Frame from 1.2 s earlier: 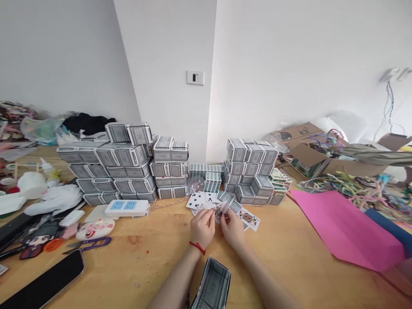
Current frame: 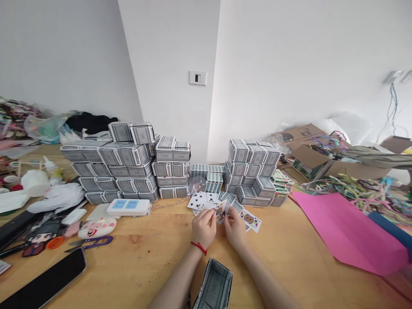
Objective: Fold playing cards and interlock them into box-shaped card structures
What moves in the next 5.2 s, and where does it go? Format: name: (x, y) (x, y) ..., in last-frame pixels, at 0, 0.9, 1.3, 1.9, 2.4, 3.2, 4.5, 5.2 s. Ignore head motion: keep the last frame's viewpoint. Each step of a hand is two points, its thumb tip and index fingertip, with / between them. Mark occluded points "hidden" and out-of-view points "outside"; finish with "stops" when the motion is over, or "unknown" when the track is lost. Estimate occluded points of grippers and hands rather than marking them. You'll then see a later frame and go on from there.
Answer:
left hand: (214, 214)/(218, 214) (214, 215)/(218, 217) (215, 215)/(218, 218) (216, 216)/(219, 221) (217, 217)/(220, 222) (219, 218)/(221, 223) (213, 212)/(212, 217) (213, 213)/(213, 215)
right hand: (226, 214)/(224, 210) (225, 215)/(223, 214) (226, 215)/(225, 220) (227, 213)/(225, 214) (229, 213)/(227, 215) (231, 212)/(228, 215) (223, 218)/(224, 222) (218, 219)/(217, 224)

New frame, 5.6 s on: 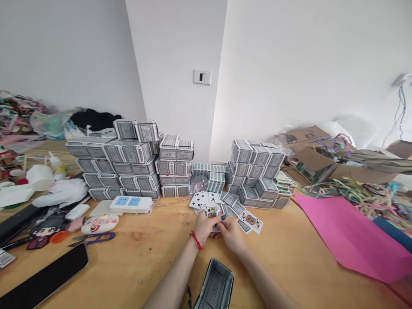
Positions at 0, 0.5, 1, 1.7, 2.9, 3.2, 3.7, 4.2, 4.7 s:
spade face playing card: (213, 217) (213, 219) (212, 220) (221, 211) (220, 219) stops
left hand: (225, 217)/(220, 212) (221, 213)/(219, 211) (217, 211)/(216, 214) (214, 210)/(214, 204) (215, 212)/(214, 210) (215, 212)/(215, 208) (214, 212)/(215, 207) (215, 213)/(216, 210) (215, 214)/(214, 214)
right hand: (216, 221)/(214, 227) (214, 222)/(216, 231) (213, 225)/(211, 230) (224, 214)/(223, 215) (227, 214)/(223, 212) (227, 213)/(223, 211) (227, 214)/(223, 209) (227, 215)/(223, 212) (227, 216)/(225, 213)

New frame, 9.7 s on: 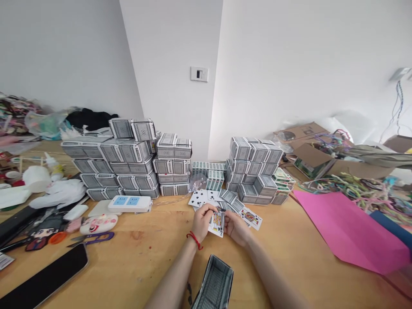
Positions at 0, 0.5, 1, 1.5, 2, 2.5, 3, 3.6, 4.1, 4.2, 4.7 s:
right hand: (223, 212)/(223, 217) (223, 215)/(223, 217) (221, 213)/(218, 216) (222, 213)/(219, 218) (221, 216)/(218, 225) (219, 216)/(222, 228) (218, 215)/(220, 226) (218, 215)/(214, 222) (218, 215)/(214, 218) (218, 215)/(215, 217) (219, 215)/(217, 217)

